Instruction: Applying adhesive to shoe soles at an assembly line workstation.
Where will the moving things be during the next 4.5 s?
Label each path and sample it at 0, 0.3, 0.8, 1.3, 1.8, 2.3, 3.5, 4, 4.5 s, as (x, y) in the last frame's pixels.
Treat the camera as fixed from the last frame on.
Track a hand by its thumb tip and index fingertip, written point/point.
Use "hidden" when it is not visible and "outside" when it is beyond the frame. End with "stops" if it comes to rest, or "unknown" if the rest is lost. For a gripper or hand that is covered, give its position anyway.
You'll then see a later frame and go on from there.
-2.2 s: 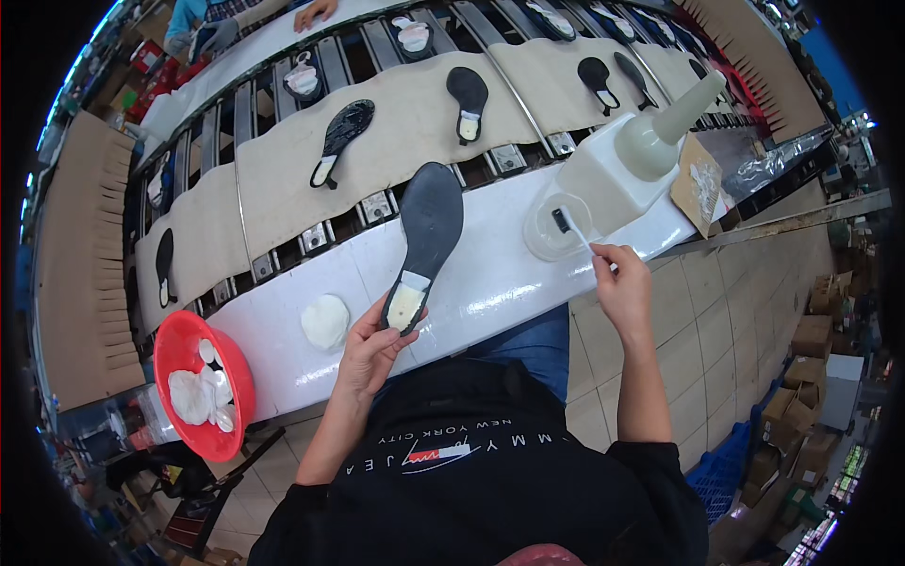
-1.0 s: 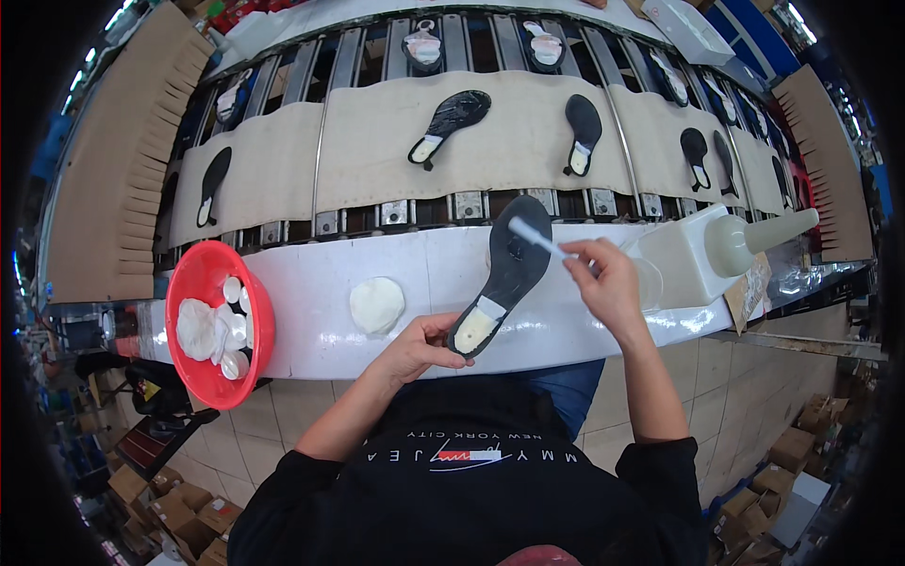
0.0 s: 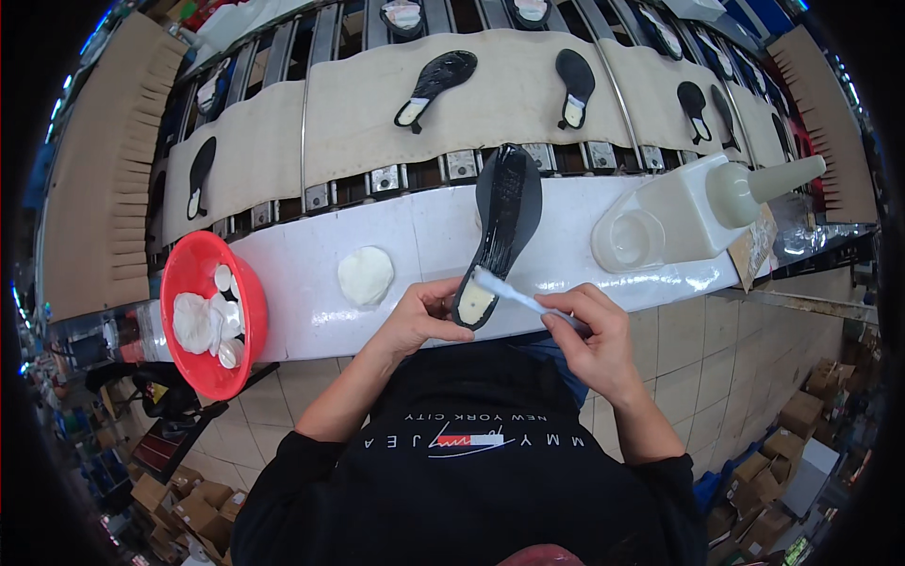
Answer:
light blue glue brush: (520, 297) (545, 283) (544, 250) (539, 214) (552, 220) (534, 194) (454, 214) (481, 209) (468, 249)
black heeled shoe sole: (501, 233) (504, 233) (498, 233) (486, 231) (478, 228) (466, 232) (453, 241) (449, 244) (442, 232)
left hand: (469, 341)/(482, 285) (481, 342)/(488, 284) (478, 344)/(484, 286) (456, 342)/(467, 289) (446, 342)/(460, 293) (430, 341)/(447, 297) (448, 350)/(461, 305) (448, 347)/(459, 296) (457, 334)/(462, 277)
right hand: (551, 323)/(543, 308) (569, 317)/(567, 297) (566, 288)/(563, 272) (568, 245)/(561, 231) (576, 250)/(572, 234) (570, 221)/(563, 208) (494, 226)/(490, 215) (512, 237)/(507, 224) (503, 274)/(496, 263)

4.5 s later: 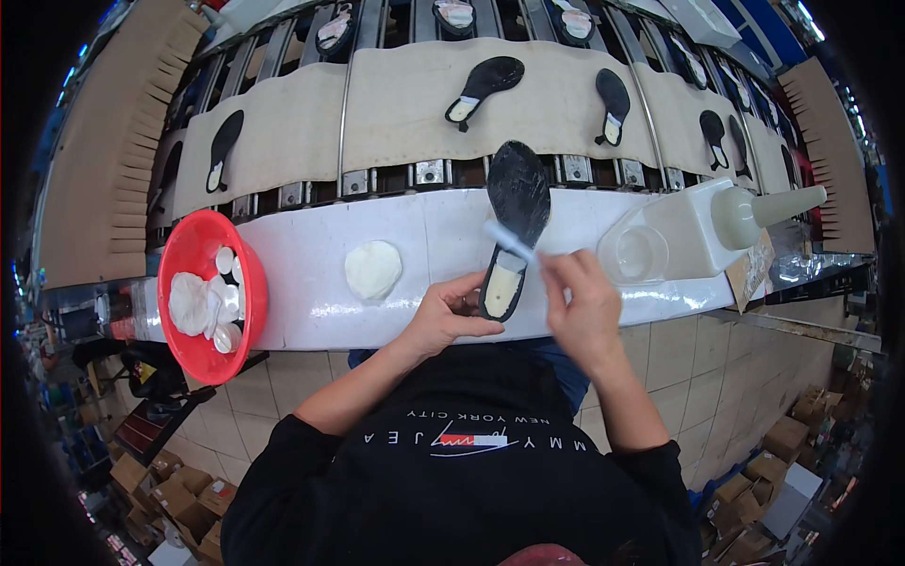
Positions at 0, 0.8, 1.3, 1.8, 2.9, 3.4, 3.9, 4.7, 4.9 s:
light blue glue brush: (520, 248) (528, 271) (519, 290) (507, 323) (545, 220) (542, 241) (520, 248) (399, 248) (400, 248)
black heeled shoe sole: (515, 226) (489, 179) (511, 204) (490, 195) (359, 136) (362, 92) (361, 102) stops
left hand: (497, 332)/(503, 276) (491, 298)/(484, 228) (484, 290)/(486, 251) (466, 288)/(465, 251) (322, 183)/(350, 163) (345, 133)/(343, 122) (238, 165)/(208, 186) (355, 284)/(343, 273) (359, 279)/(354, 264)
right hand: (552, 275)/(547, 264) (562, 304)/(559, 287) (560, 310)/(556, 298) (550, 327)/(541, 313) (548, 259)/(538, 244) (547, 277)/(536, 263) (531, 285)/(525, 273) (397, 285)/(396, 280) (400, 281)/(399, 274)

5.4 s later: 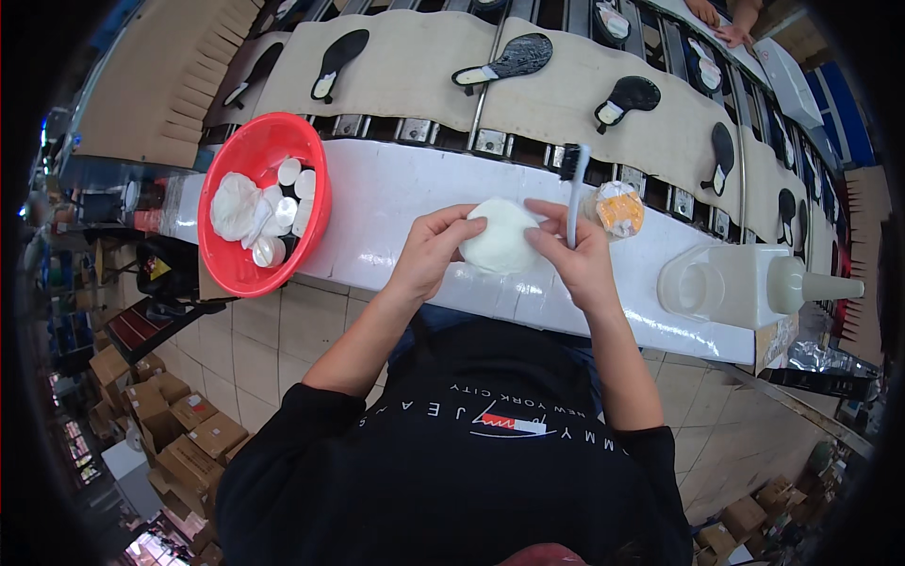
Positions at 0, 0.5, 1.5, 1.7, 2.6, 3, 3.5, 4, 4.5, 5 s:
light blue glue brush: (575, 195) (567, 211) (513, 242) (526, 216) (543, 86) outside outside outside outside (621, 138)
stack of round white pads: (499, 236) (499, 213) (505, 228) (504, 231) (488, 109) (430, 74) (406, 73) (403, 74) (393, 75) (437, 154)
left hand: (481, 223)/(492, 212) (502, 232)/(505, 214) (495, 227)/(507, 234) (496, 237)/(508, 245) (498, 120)/(508, 122) (441, 90)/(449, 85) (413, 93)/(421, 86) (410, 95)/(418, 88) (404, 93)/(410, 86) (432, 158)/(438, 134)
right hand: (533, 234)/(537, 211) (541, 233)/(541, 222) (526, 266)/(531, 251) (522, 247)/(528, 241) (513, 112)/(515, 110) (512, 0)/(510, 7) (503, 4)/(510, 4) (506, 2)/outside outside (618, 183)/(630, 155)

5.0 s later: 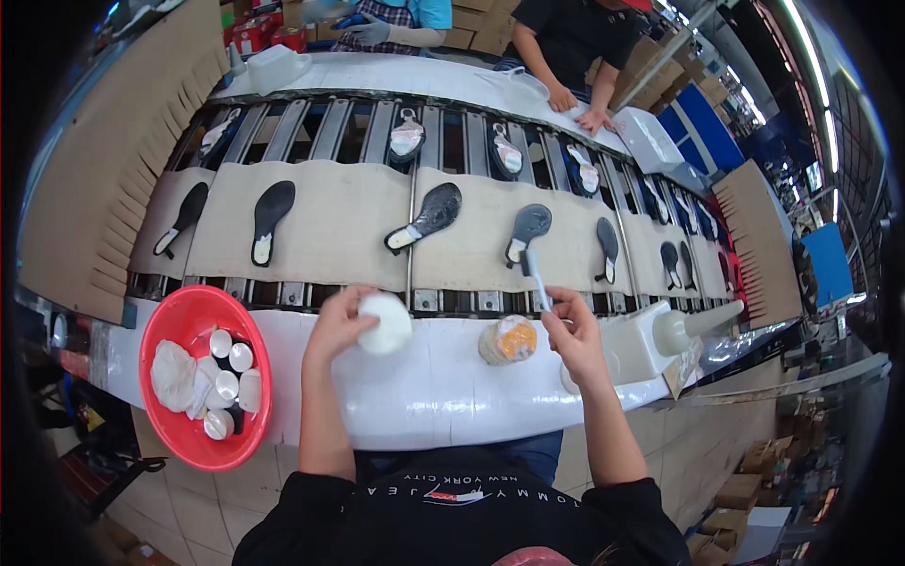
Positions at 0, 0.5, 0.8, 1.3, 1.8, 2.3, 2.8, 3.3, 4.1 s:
light blue glue brush: (537, 280) (578, 356) (602, 381) (585, 381) (583, 386) (551, 353) (528, 324) (489, 404) (531, 368)
black heeled shoe sole: (270, 219) (270, 219) (275, 219) (477, 317) (511, 365) (498, 366) (489, 369) stops
stack of round white pads: (382, 323) (349, 357) stops
left hand: (370, 321)/(370, 295) (259, 256)/(226, 259) (266, 249)/(260, 245) (409, 379)/(416, 335) (453, 427)/(461, 380) (448, 436)/(461, 390) (446, 440)/(459, 395) (447, 440)/(459, 395) (458, 443)/(465, 397)
right hand: (541, 319)/(545, 292) (577, 386)/(580, 368) (602, 409)/(607, 394) (590, 402)/(592, 391) (590, 402)/(582, 395) (564, 385)/(557, 374) (542, 343)/(542, 334) (517, 413)/(513, 404) (537, 396)/(537, 382)

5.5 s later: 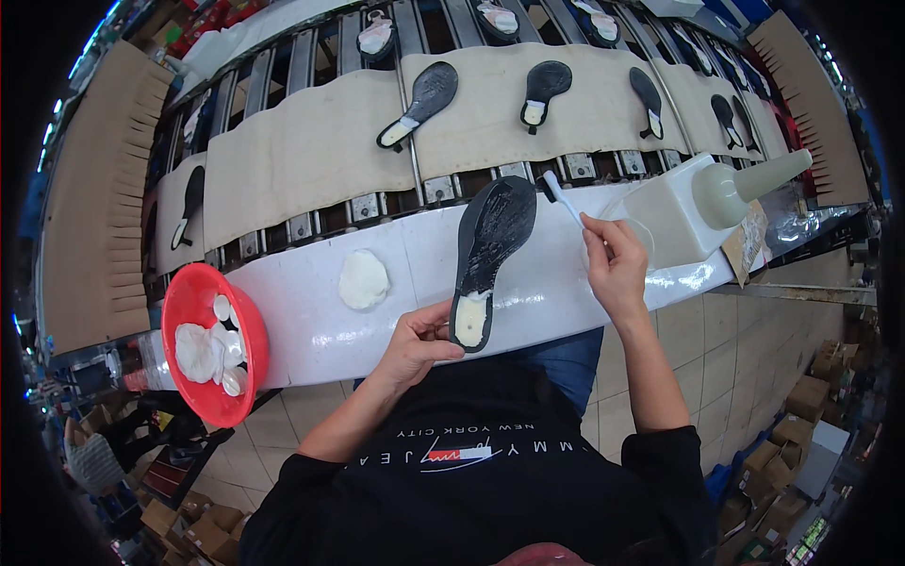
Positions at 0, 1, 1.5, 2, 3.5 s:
light blue glue brush: (567, 205) (522, 202) (487, 246) (453, 276) (472, 289)
black heeled shoe sole: (488, 260) (485, 264) (484, 262) (479, 260) (468, 256)
right hand: (585, 241)/(581, 226) (549, 221)/(545, 212) (517, 267)/(511, 258) (503, 282)/(496, 273) (513, 313)/(506, 301)

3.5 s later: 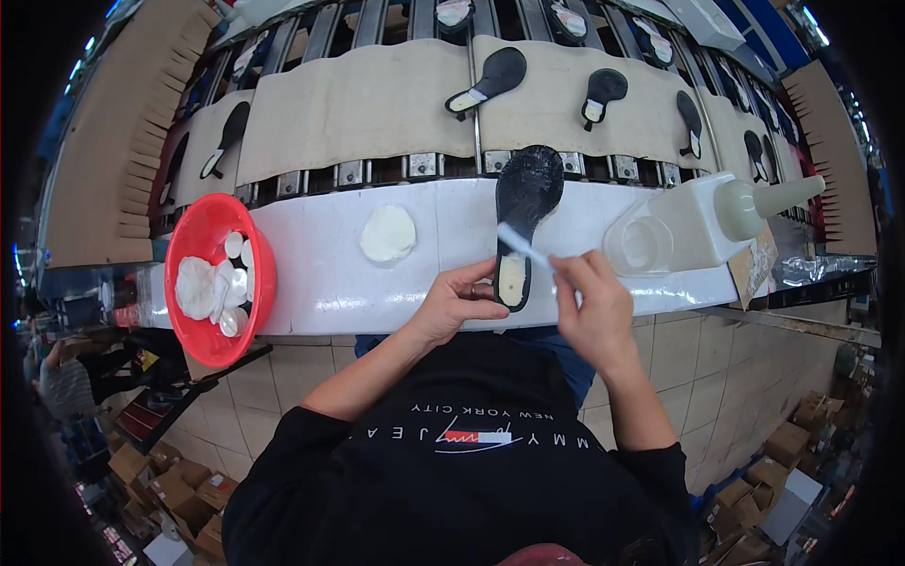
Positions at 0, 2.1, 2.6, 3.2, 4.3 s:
light blue glue brush: (530, 250) (554, 243) (535, 222) (598, 181) (540, 222)
black heeled shoe sole: (523, 224) (485, 202) (502, 243) (472, 207) (361, 89)
left hand: (501, 317)/(509, 262) (464, 279)/(470, 238) (455, 305)/(470, 268) (414, 279)/(432, 238) (347, 129)/(347, 118)
right hand: (566, 279)/(561, 266) (576, 290)/(572, 272) (571, 254)/(566, 239) (603, 233)/(601, 215) (543, 250)/(532, 251)

